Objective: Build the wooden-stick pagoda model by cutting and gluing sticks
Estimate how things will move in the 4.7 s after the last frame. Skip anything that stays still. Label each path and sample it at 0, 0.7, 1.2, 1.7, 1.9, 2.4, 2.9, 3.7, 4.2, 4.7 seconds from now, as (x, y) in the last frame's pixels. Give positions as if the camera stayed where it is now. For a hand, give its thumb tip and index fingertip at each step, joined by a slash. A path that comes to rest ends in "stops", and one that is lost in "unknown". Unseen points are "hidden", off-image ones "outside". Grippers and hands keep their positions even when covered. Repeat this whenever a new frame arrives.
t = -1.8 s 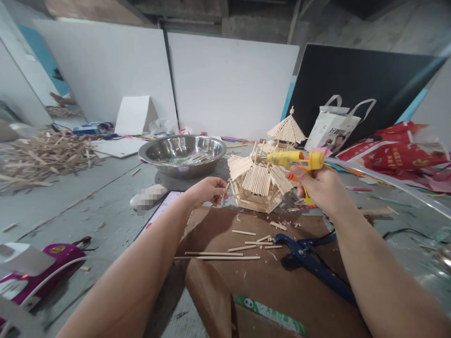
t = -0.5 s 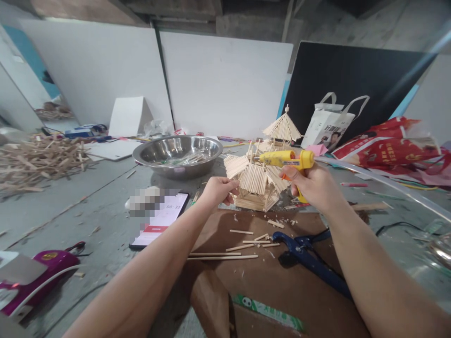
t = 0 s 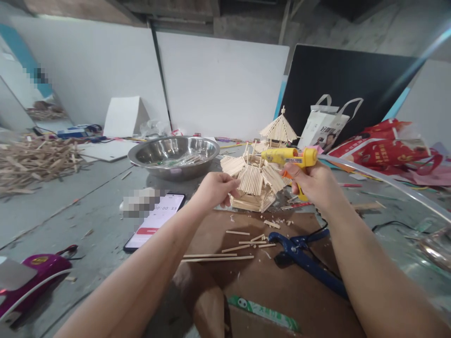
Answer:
yellow hot glue gun: (293, 158) (296, 157) (296, 159) (296, 164) (297, 164) (294, 168) stops
short wooden stick: (234, 177) (266, 197) stops
left hand: (241, 184)/(238, 193) (264, 199)/(265, 204) (263, 197)/(265, 205) (263, 198)/(263, 203) stops
right hand: (287, 166)/(284, 169) (292, 163)/(287, 168) (291, 167)/(290, 176) (292, 172)/(299, 185) (293, 173)/(300, 186) (292, 176)/(304, 190) (291, 178)/(295, 183) (290, 180)/(290, 180) stops

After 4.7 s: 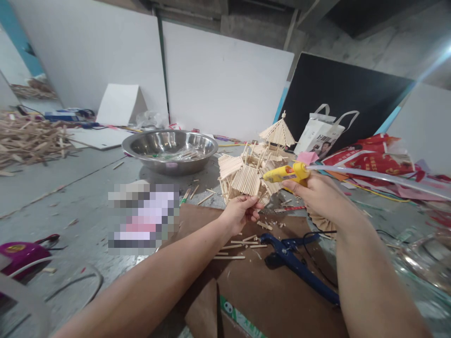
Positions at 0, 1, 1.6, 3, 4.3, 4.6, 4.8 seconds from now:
right hand: (286, 181)/(285, 182) (288, 183)/(291, 188) (286, 190)/(286, 194) (281, 190)/(281, 188) (284, 187)/(280, 185) unknown

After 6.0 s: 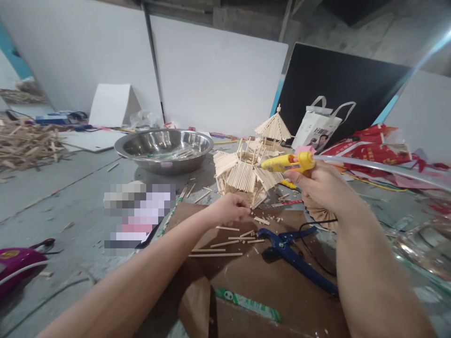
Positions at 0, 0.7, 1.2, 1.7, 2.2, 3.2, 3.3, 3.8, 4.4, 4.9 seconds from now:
yellow hot glue gun: (290, 163) (294, 161) (298, 157) (297, 158) (300, 156) (275, 162) (277, 160) (283, 159) (293, 155) (287, 160)
short wooden stick: (255, 240) (255, 240) (255, 240) (260, 243) (261, 202) (251, 185) (251, 186) (263, 189) (258, 192) (257, 195)
left hand: (251, 213)/(249, 217) (229, 232)/(229, 234) (238, 237)/(237, 240) (251, 245)/(252, 246) (260, 214)/(259, 218) (260, 187)/(261, 187) (261, 187)/(262, 186) (262, 194)/(260, 198) (258, 195)/(257, 201) (256, 195)/(256, 199)
right hand: (287, 172)/(289, 178) (289, 172)/(297, 182) (291, 168)/(298, 180) (291, 170)/(298, 182) (288, 169)/(288, 168) (262, 184)/(259, 171) (263, 183)/(261, 171) (270, 178)/(270, 170) (279, 171)/(280, 169) (279, 178)/(278, 176)

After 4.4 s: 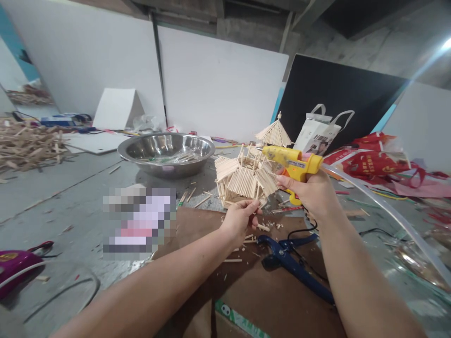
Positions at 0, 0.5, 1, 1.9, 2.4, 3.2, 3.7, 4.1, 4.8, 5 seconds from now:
yellow hot glue gun: (295, 162) (288, 167) (290, 169) (288, 177) (286, 181) (284, 182) (285, 182) (283, 185) stops
right hand: (280, 178)/(281, 175) (280, 184)/(280, 182) (281, 184)/(280, 185) unknown

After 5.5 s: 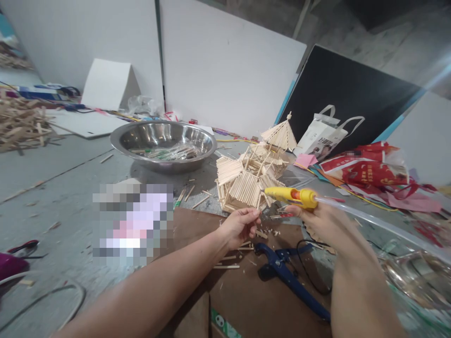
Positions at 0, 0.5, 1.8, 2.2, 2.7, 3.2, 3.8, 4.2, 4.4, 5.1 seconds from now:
yellow hot glue gun: (292, 195) (293, 195) (292, 196) (292, 196) (292, 196) (307, 189) (312, 189) (306, 194) (300, 197) (293, 197)
short wooden stick: hidden hidden hidden hidden hidden (245, 244) hidden hidden hidden (262, 226)
left hand: (261, 212)/(258, 215) (261, 209)/(258, 213) (259, 209)/(258, 211) (259, 212)/(261, 210) (258, 209)/(259, 211) (252, 231)/(247, 236) (246, 243)/(245, 247) (243, 248)/(248, 246) (248, 242)/(247, 246) (262, 233)/(258, 238)
right hand: (289, 206)/(289, 203) (290, 207)/(289, 202) (288, 208)/(285, 202) (289, 207)/(287, 202) (289, 207)/(287, 202) (303, 201)/(305, 203) (305, 201)/(309, 210) (301, 204)/(304, 207) (299, 207)/(299, 209) (290, 208)/(292, 203)

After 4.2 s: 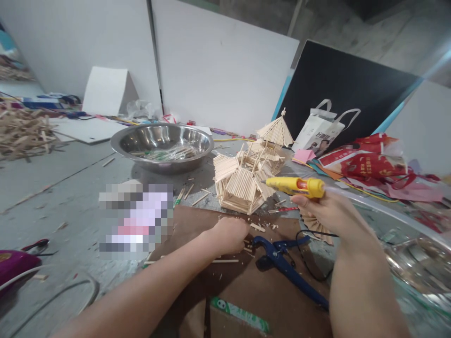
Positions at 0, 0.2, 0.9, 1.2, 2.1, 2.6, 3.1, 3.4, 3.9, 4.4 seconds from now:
yellow hot glue gun: (297, 186) (292, 189) (286, 190) (286, 190) (282, 194) (283, 192) (286, 189) stops
short wooden stick: hidden hidden (258, 220) (257, 216) (256, 214) (256, 211) (255, 202) stops
left hand: (241, 242)/(246, 240) (246, 236)/(245, 239) (258, 226)/(255, 231) (260, 221)/(251, 230) (258, 223)/(253, 228) (258, 221)/(253, 226) (260, 210)/(254, 213) (259, 205)/(254, 209) stops
right hand: (292, 196)/(296, 199) (290, 199)/(292, 201) (282, 200)/(285, 196) (282, 200)/(285, 195) (279, 204)/(277, 199) (280, 202)/(282, 198) (282, 199)/(284, 195) stops

